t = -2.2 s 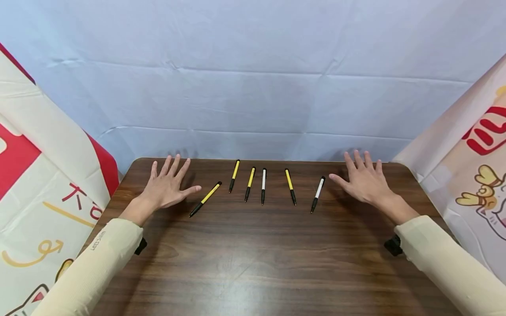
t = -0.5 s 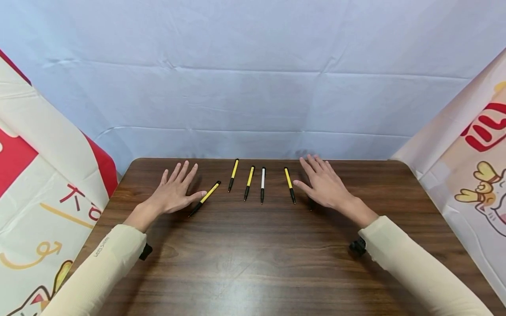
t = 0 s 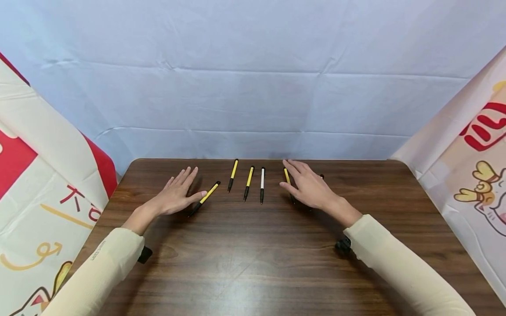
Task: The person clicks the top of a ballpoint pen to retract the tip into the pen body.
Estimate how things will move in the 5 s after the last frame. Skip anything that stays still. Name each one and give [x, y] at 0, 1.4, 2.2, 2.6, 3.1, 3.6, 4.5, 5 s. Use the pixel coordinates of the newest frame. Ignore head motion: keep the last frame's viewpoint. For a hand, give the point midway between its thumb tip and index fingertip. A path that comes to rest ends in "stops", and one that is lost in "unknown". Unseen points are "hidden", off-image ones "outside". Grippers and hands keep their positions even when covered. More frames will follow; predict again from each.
left hand: [207, 180] [212, 195] [213, 195] [210, 196] stops
right hand: [287, 172] [247, 179] [232, 178] [226, 181] [222, 182] stops

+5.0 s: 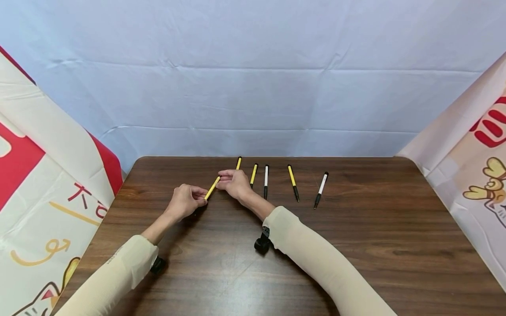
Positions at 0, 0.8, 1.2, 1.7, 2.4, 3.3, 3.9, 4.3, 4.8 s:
left hand: [213, 197] [218, 196] [221, 196] [221, 197] [219, 199] [216, 201] [215, 205] stops
right hand: [223, 179] [223, 175] [223, 172] [220, 174] [219, 177] [216, 179] [215, 182] stops

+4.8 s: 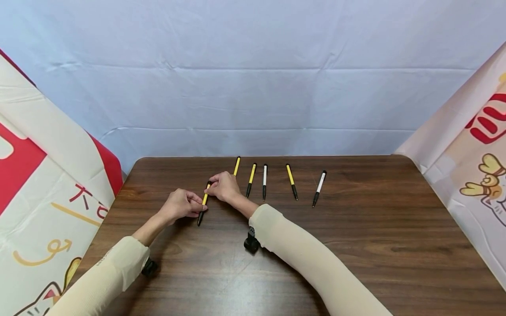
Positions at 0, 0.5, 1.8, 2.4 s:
left hand: [211, 207] [211, 208] [212, 194] [220, 183]
right hand: [213, 185] [213, 186] [222, 171] [235, 163]

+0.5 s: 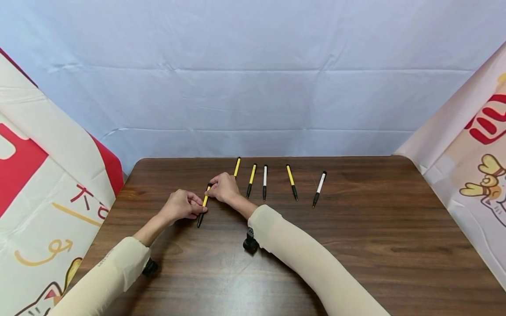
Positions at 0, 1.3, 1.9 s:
left hand: [211, 209] [212, 194] [221, 184]
right hand: [213, 187] [223, 171] [235, 163]

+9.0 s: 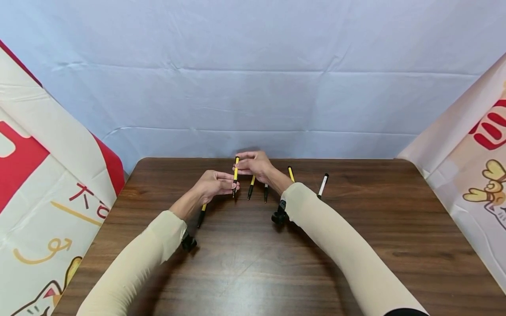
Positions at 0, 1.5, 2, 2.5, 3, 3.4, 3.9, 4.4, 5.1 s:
yellow ballpoint pen: [236, 176] [233, 184] [228, 190] [226, 196] [224, 201] [223, 204] stops
left hand: [241, 181] [239, 192] [234, 197] [232, 203] [229, 207] stops
right hand: [242, 160] [239, 168] [236, 173] [234, 178] [232, 184] [231, 186] [231, 187] stops

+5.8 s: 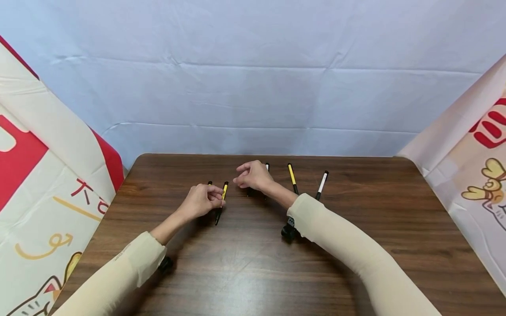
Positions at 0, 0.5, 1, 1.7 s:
left hand: [230, 198] [236, 189] [241, 184] [250, 177]
right hand: [241, 175] [252, 169] [262, 161] [263, 160]

